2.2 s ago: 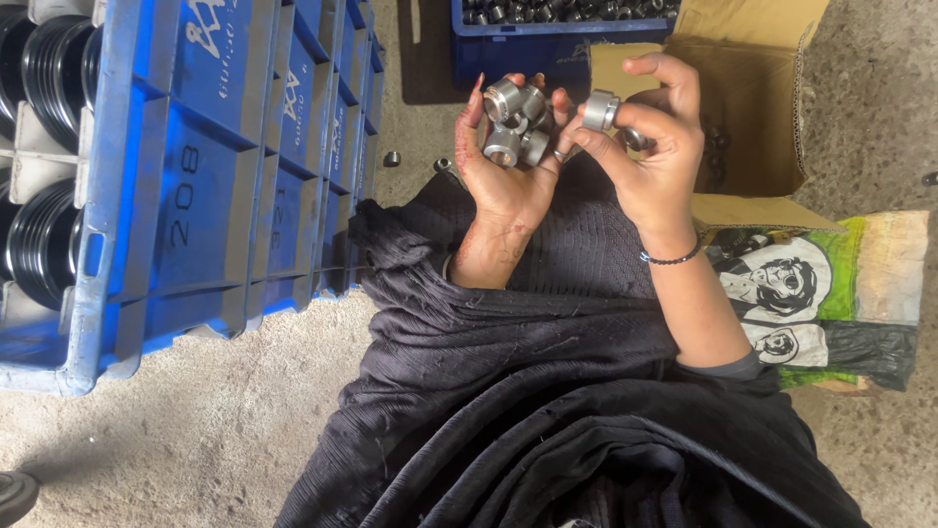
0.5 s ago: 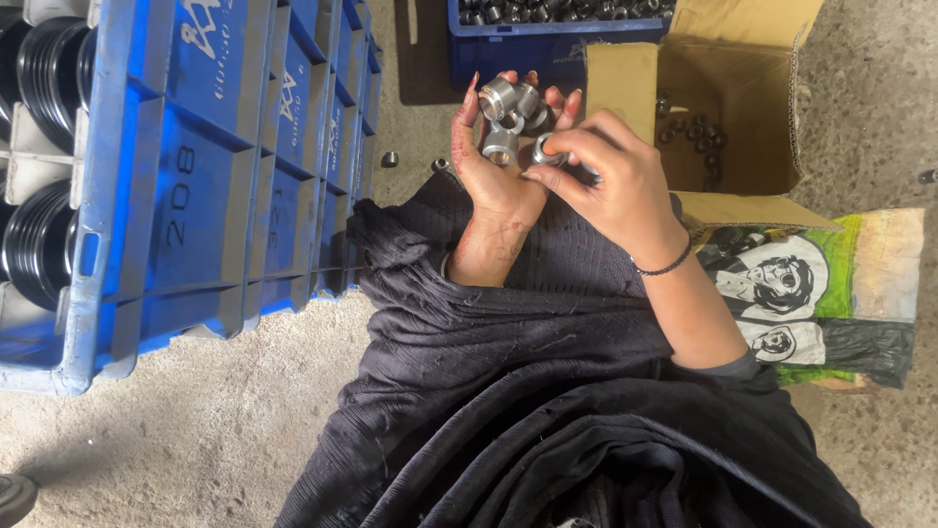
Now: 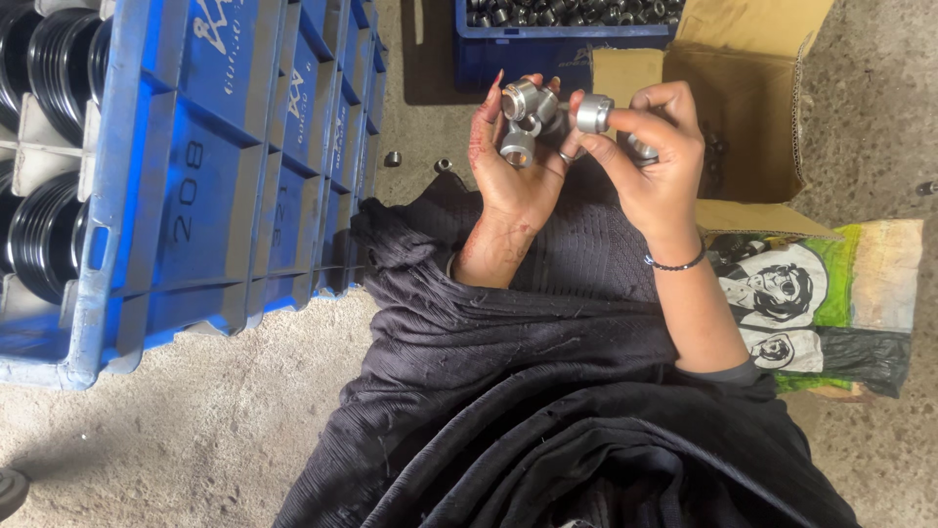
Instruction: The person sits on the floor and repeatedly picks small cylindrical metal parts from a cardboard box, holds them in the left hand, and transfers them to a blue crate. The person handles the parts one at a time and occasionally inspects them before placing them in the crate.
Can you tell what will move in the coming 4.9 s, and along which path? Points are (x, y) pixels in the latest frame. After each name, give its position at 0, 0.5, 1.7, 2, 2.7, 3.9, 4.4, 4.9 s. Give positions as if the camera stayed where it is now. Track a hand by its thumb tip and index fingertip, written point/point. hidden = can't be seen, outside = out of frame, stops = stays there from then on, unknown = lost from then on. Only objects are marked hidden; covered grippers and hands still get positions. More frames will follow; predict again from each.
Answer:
handful of cylindrical metal parts: (531, 120) (531, 121) (534, 131) (528, 124) (534, 122) (536, 105) (548, 109) (541, 111)
small steel bushing: (594, 113) (611, 111) (619, 104) (610, 117) (617, 139) (661, 110) (668, 108) (668, 107)
left hand: (486, 94)/(525, 80) (486, 96)/(533, 88) (494, 104)/(537, 102) (480, 98)/(528, 95) (488, 89)/(537, 87) (488, 74)/(545, 83) (502, 74)/(560, 87) (496, 74)/(554, 88)
right hand: (582, 137)/(602, 120) (585, 133)/(605, 127) (603, 124)/(613, 115) (588, 137)/(602, 122) (593, 149)/(586, 132) (581, 142)/(607, 130) (590, 136)/(618, 131) (596, 142)/(617, 132)

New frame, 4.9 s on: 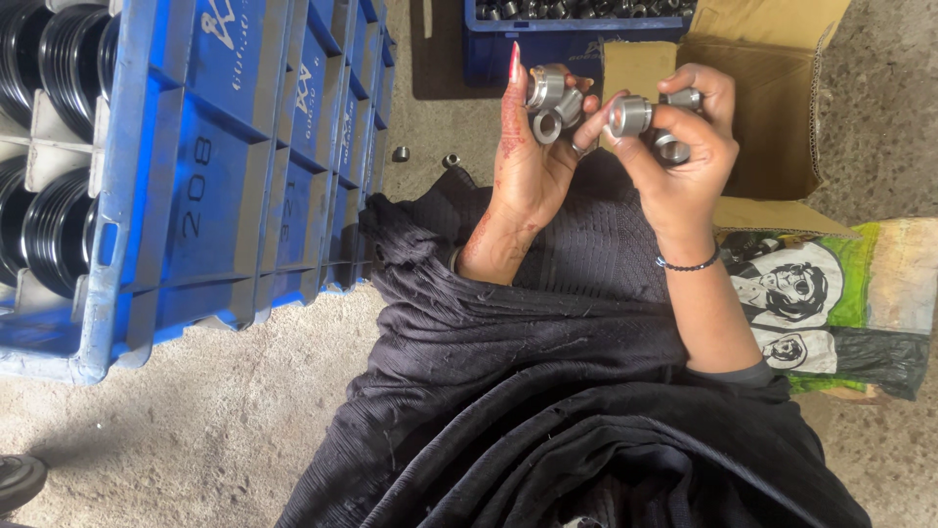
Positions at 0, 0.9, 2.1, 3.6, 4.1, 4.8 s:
handful of cylindrical metal parts: (553, 104) (556, 108) (532, 78) (553, 125) (575, 131) (580, 130)
small steel bushing: hidden hidden hidden (581, 94) (602, 87) (607, 94)
left hand: (507, 66)/(566, 81) (509, 66)/(570, 89) (500, 59)/(538, 36) (549, 79)/(576, 76) (573, 92)/(595, 72) (580, 90)/(597, 66)
right hand: (608, 136)/(630, 127) (599, 138)/(624, 123) outside (568, 123)/(583, 104) (585, 115)/(599, 96) (597, 122)/(609, 102)

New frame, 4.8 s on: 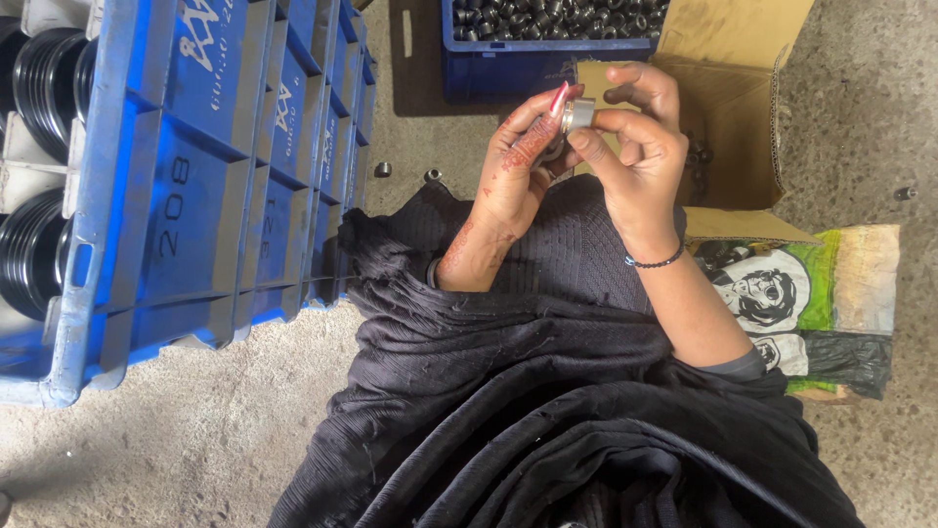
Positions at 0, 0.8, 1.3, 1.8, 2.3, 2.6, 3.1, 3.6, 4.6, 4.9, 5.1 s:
handful of cylindrical metal parts: (554, 150) (534, 129) (548, 130) (549, 161) (550, 170) (546, 173) (550, 175) (548, 158) (550, 174) stops
small steel bushing: (577, 116) (606, 104) (609, 132) (614, 139) (627, 136) (625, 136) (629, 140) hidden hidden hidden hidden
small steel bushing: hidden hidden hidden (577, 125) (592, 116) (593, 118) (597, 121) (626, 130) hidden hidden hidden
left hand: (552, 112)/(568, 89) (514, 94)/(557, 73) (537, 107)/(558, 75) (550, 110)/(576, 80) (567, 119)/(586, 97) (572, 118)/(589, 90) (574, 123)/(592, 93) (542, 104)/(575, 80) (571, 119)/(586, 95) (573, 124)/(587, 103) (567, 115)/(574, 130)
right hand: (569, 142)/(579, 124) (587, 134)/(611, 118) (604, 124)/(615, 80) (570, 144)/(581, 133) (580, 138)/(594, 126) (582, 143)/(594, 131) (583, 146)/(598, 134) (645, 111)/(647, 112) (579, 149)/(594, 132) (574, 147)/(587, 137) (588, 137)/(580, 139)

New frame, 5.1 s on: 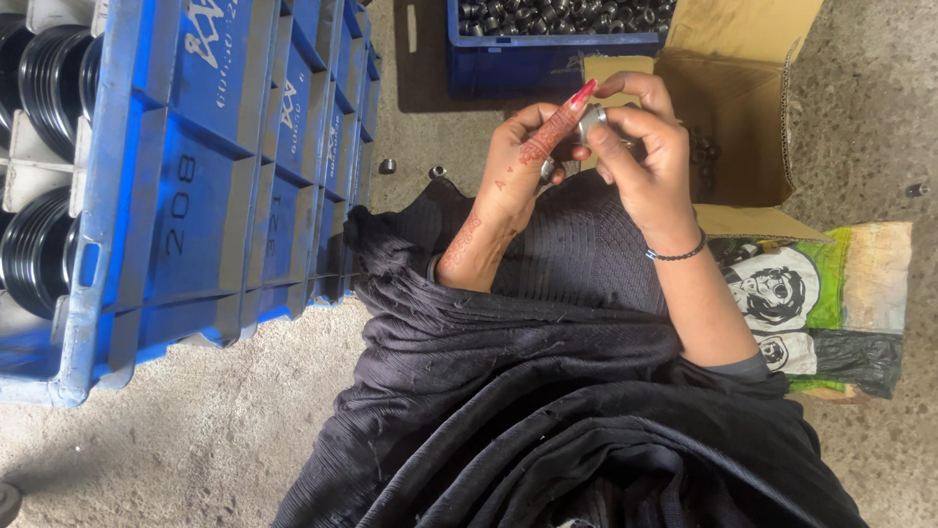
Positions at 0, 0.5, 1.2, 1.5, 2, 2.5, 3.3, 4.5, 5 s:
small steel bushing: (592, 125) (589, 126) (606, 121) (598, 122) (598, 130) (637, 118) hidden hidden hidden
small steel bushing: hidden hidden hidden hidden hidden (538, 161) (584, 130) (603, 123) (599, 124)
left hand: (571, 107)/(579, 122) (564, 108)/(570, 128) (567, 114)/(586, 99) (570, 118)/(586, 98) (575, 119)/(589, 109) (472, 85)/(552, 94) (563, 99)/(595, 106) (579, 116)/(592, 99) (572, 107)/(593, 100)
right hand: (593, 130)/(585, 132) (604, 128)/(591, 135) (586, 141)/(595, 125) (583, 150)/(598, 133) (582, 152)/(591, 132) (677, 82)/(645, 79) (575, 155)/(596, 136) stops

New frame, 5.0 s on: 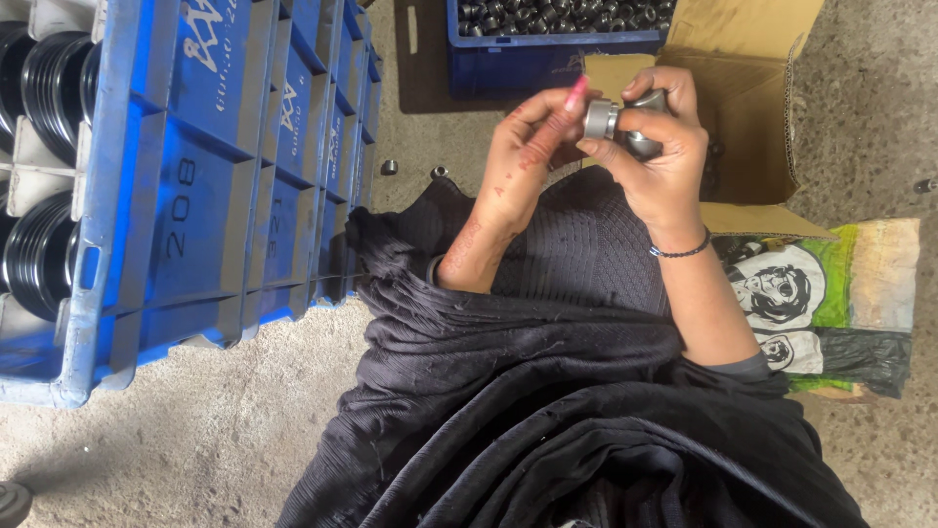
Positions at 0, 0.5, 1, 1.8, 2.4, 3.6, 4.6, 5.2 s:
small steel bushing: (601, 120) (612, 118) (637, 110) (575, 12) hidden hidden hidden hidden
handful of shiny metal bushings: hidden hidden hidden hidden hidden (650, 144) (645, 126) (629, 129)
left hand: (574, 104)/(595, 97) (583, 119)/(574, 60) (660, 98)/(657, 48) (569, 85)/(596, 90) (593, 100)/(602, 102) (579, 127)/(583, 128) stops
right hand: (578, 146)/(599, 129) (648, 110)/(623, 119) (661, 90)/(629, 85) outside (676, 58)/(667, 76) (636, 173)/(672, 125) (598, 146)/(600, 115) (592, 150)/(591, 125)

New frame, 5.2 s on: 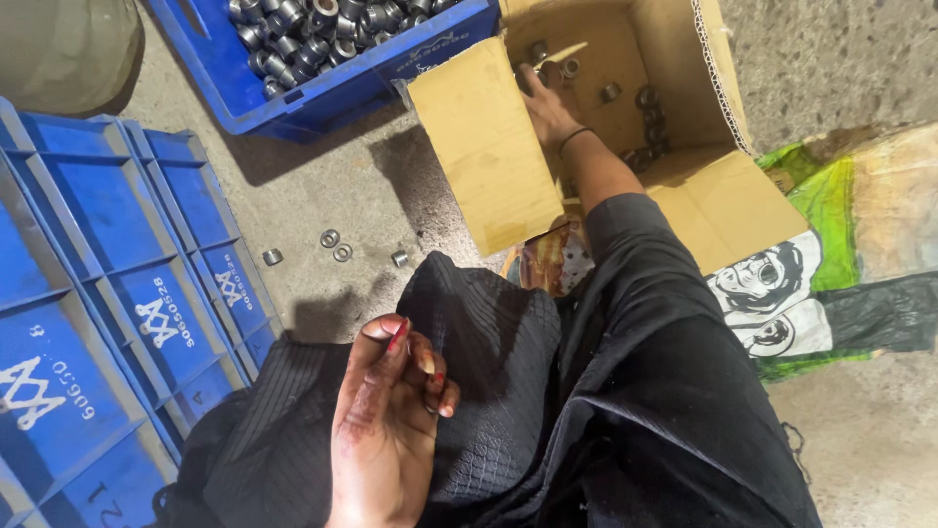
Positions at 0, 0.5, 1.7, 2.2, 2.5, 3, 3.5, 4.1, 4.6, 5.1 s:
handful of shiny metal bushings: (539, 70) (552, 80) (518, 187) (381, 391) (373, 388) (433, 386) (425, 408) (420, 404) (404, 408) (309, 422)
few small metal bushings: hidden hidden hidden hidden hidden hidden (573, 38) (577, 35) (536, 72) outside
left hand: (387, 350)/(400, 328) (386, 353)/(396, 337) (348, 346)/(408, 257) (293, 349)/(365, 259) (316, 346)/(359, 275) (346, 348)/(396, 336) (346, 366)/(394, 369) (335, 358)/(394, 352) (313, 370)/(371, 341) (211, 421)/(249, 365)
right hand: (505, 120)/(490, 84) (524, 105)/(516, 74) (507, 210)/(481, 177) (438, 405)/(371, 423) (420, 439)/(363, 433) (559, 99)/(575, 97) (534, 76)/(581, 20) (549, 26)/(562, 9) (520, 69)/(523, 41) outside/(239, 514)

